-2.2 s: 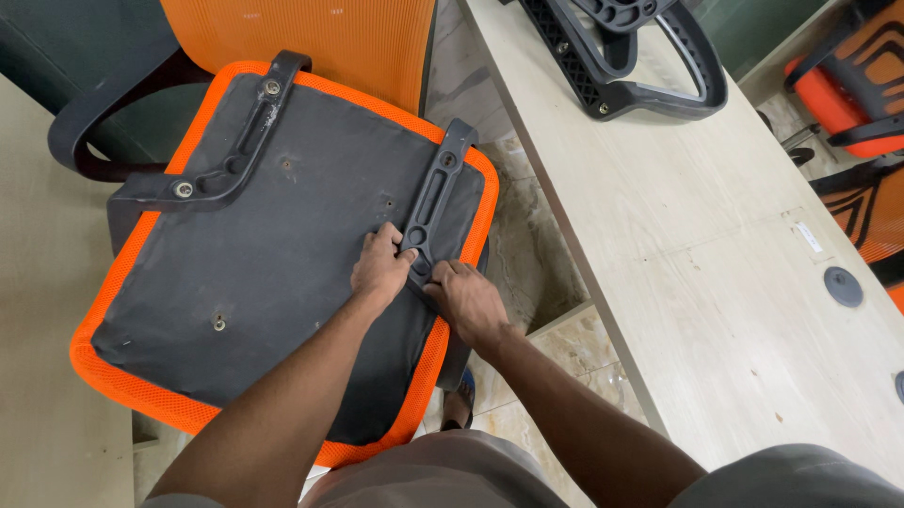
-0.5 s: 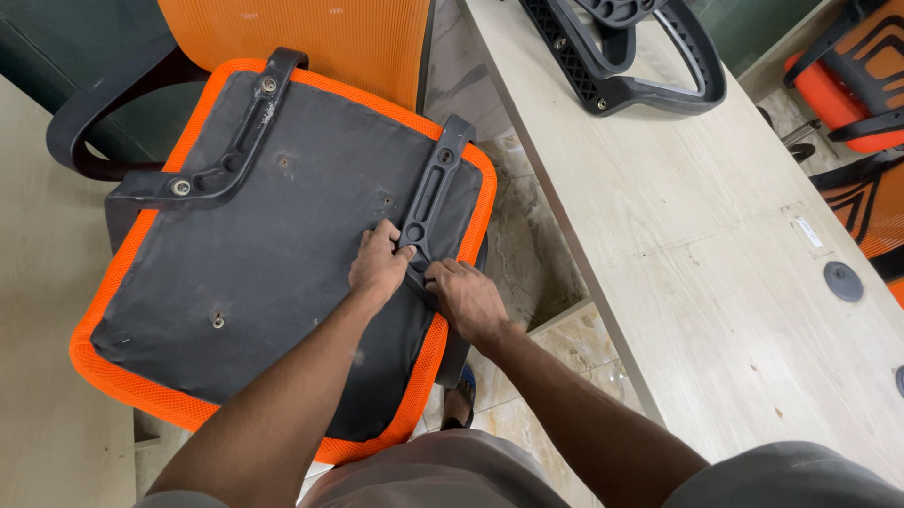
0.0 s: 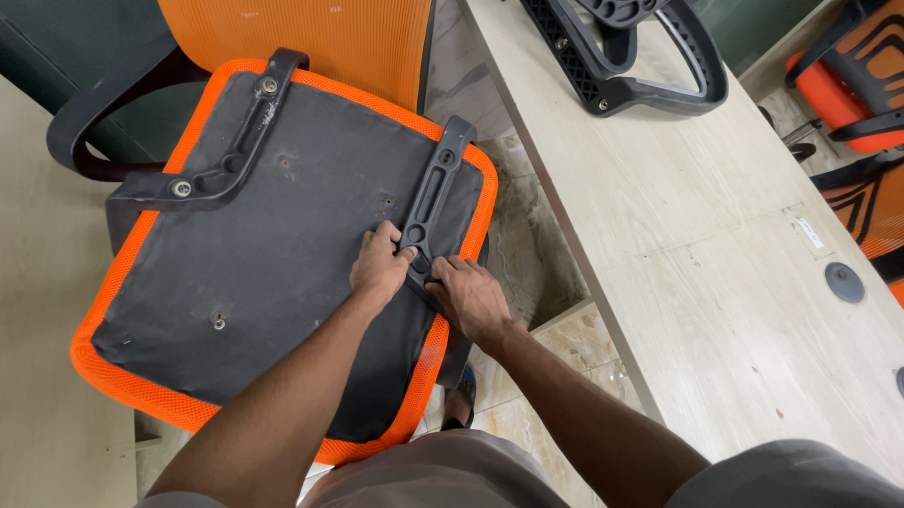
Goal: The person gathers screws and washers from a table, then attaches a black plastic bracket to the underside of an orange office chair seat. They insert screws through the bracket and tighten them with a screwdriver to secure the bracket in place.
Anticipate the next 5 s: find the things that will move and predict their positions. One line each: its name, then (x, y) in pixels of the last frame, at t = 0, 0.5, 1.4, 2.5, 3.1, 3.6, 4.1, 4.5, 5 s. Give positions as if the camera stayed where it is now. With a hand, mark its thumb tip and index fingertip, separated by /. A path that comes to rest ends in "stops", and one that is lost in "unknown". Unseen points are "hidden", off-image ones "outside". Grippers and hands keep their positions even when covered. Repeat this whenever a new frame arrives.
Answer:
black plastic armrest bracket: (420, 220) (419, 222) (419, 221) (420, 222) (421, 219) (429, 225) (460, 248) stops
left hand: (412, 249)/(399, 243) (413, 251)/(400, 244) (412, 249)/(397, 242) (413, 250)/(398, 242) (413, 249)/(399, 242) (423, 252)/(403, 237) (499, 280)/(493, 273) (688, 371)/(682, 363) (856, 489)/(853, 474)
right hand: (431, 287)/(439, 279) (424, 282)/(445, 278) (427, 290)/(435, 266) (437, 288)/(429, 282) (438, 286)/(437, 277) (479, 301)/(487, 286) (539, 329)/(541, 313) (732, 404)/(728, 386) outside

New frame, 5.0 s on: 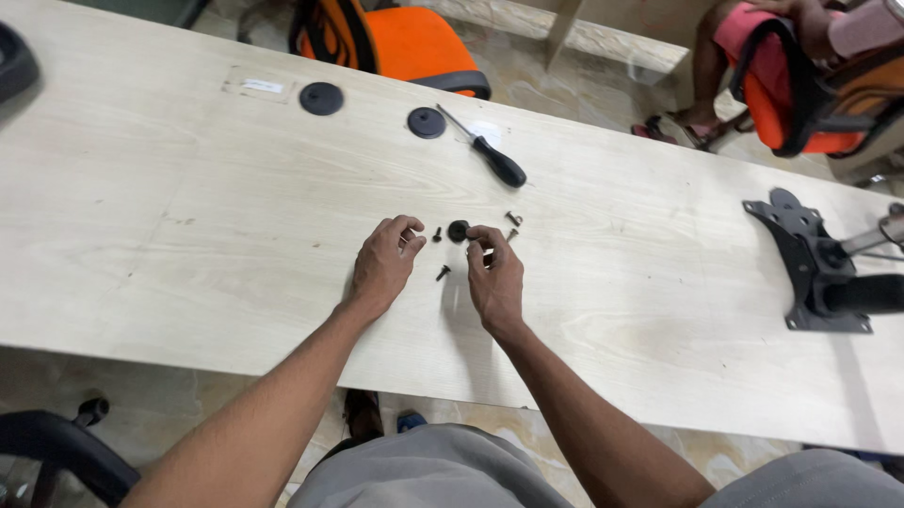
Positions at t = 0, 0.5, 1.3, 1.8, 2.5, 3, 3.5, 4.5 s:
small metal screw: (513, 217) (528, 215) (453, 184) (142, 286) outside outside outside outside
left hand: (422, 241)/(418, 231) (452, 245)/(447, 226) (375, 254)/(375, 243) (61, 368)/(49, 351) outside outside outside outside
right hand: (471, 242)/(468, 234) (532, 216)/(539, 207) (452, 187)/(448, 182) (127, 281)/(129, 275) outside outside outside outside

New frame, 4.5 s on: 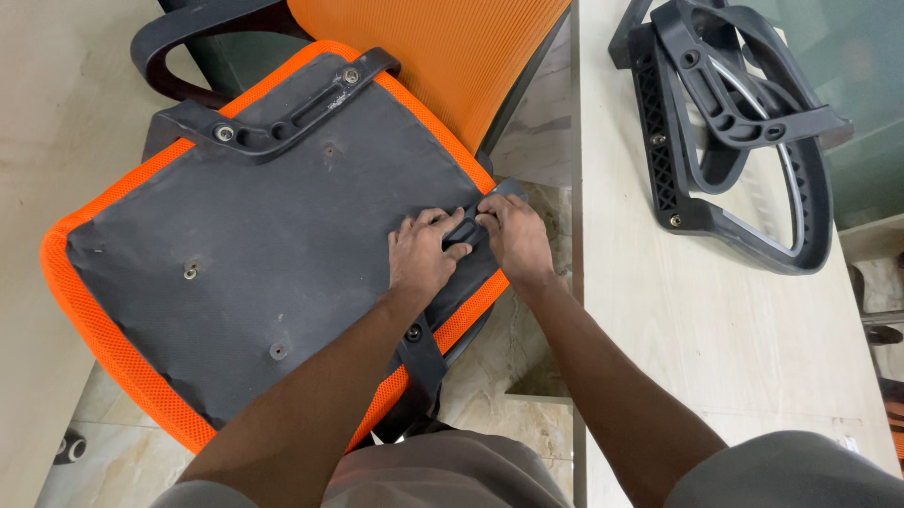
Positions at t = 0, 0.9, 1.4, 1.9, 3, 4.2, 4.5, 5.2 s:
right hand: (480, 215)/(484, 209) (478, 215)/(492, 212) (477, 211)/(496, 210) (479, 214)/(494, 212) (472, 223)/(501, 214) (481, 217)/(501, 218) (480, 219)/(497, 219) (484, 215)/(490, 214)

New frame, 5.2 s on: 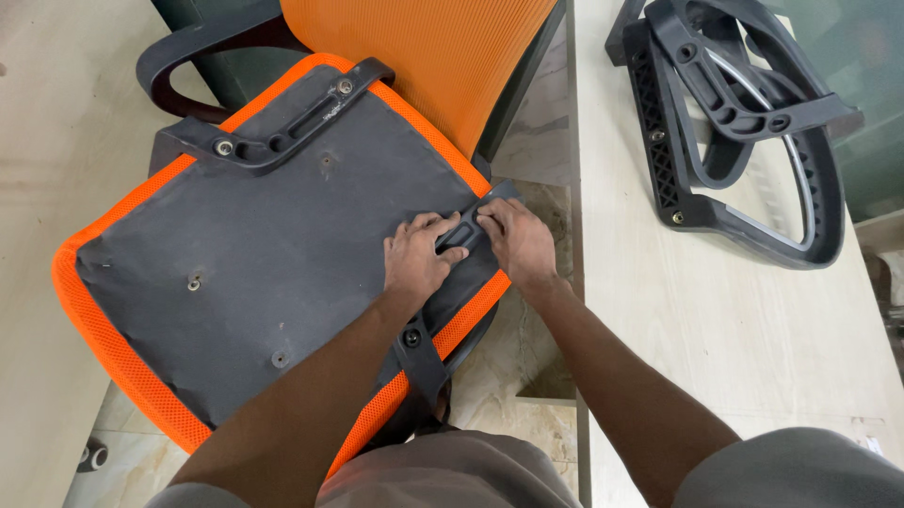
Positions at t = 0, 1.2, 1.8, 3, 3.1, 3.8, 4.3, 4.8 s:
black-handled screwdriver: hidden hidden hidden outside outside outside outside (558, 400)
black plastic armrest bracket: (448, 241) (447, 242) (449, 241) (437, 302) stops
small metal screw: (477, 213) (474, 214) (493, 222) stops
left hand: (464, 256)/(458, 217) (464, 258)/(456, 218) (460, 254)/(454, 213) outside outside outside (594, 466)/(597, 440) (454, 410)/(428, 353)
right hand: (478, 216)/(484, 214) (477, 220)/(486, 216) (511, 226)/(520, 215) outside outside outside (700, 471)/(681, 462) (573, 350)/(557, 334)

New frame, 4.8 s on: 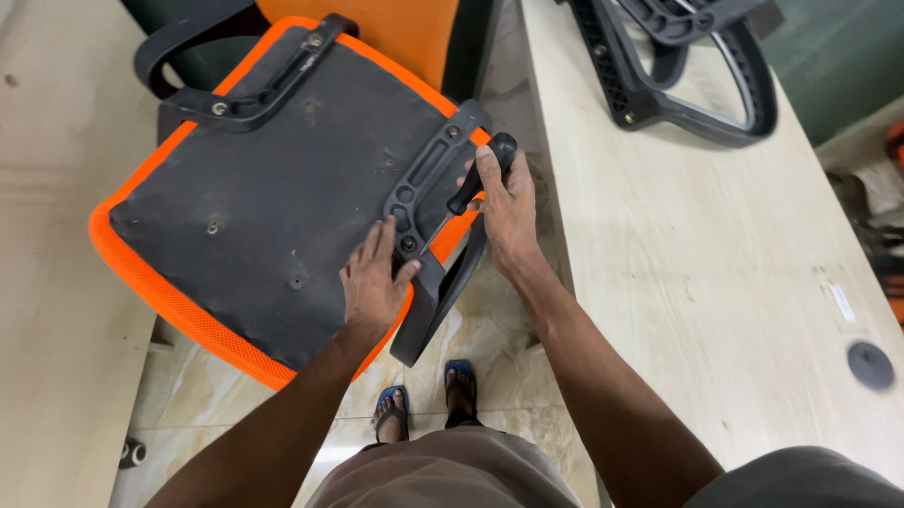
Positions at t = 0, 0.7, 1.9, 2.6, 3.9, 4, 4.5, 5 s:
black-handled screwdriver: (472, 183) (403, 162) (430, 289) (388, 169) (347, 167) (344, 166) (335, 162) (317, 137)
left hand: (417, 266)/(388, 218) (393, 294)/(364, 224) (371, 274)/(377, 219) (363, 269)/(385, 220) stops
right hand: (483, 152)/(478, 156) (421, 137)/(421, 135) (416, 240)/(421, 259) (439, 137)/(438, 132) (389, 134)/(374, 165) (383, 133)/(368, 164) (373, 135)/(362, 172) (337, 116)/(361, 112)

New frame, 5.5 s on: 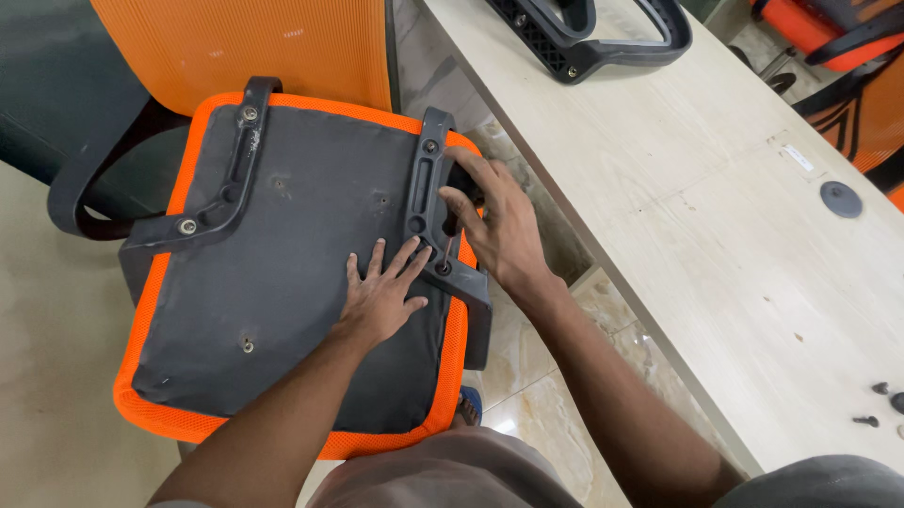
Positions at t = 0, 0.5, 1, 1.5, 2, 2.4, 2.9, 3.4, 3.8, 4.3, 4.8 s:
right hand: (441, 192)/(450, 152) (451, 200)/(466, 171) (433, 193)/(453, 156) (428, 194)/(443, 160) (442, 194)/(463, 168) (435, 197)/(449, 168) (433, 203)/(451, 171) (445, 196)/(469, 176) (439, 202)/(459, 178) (433, 200)/(444, 175) (449, 194)/(474, 174)

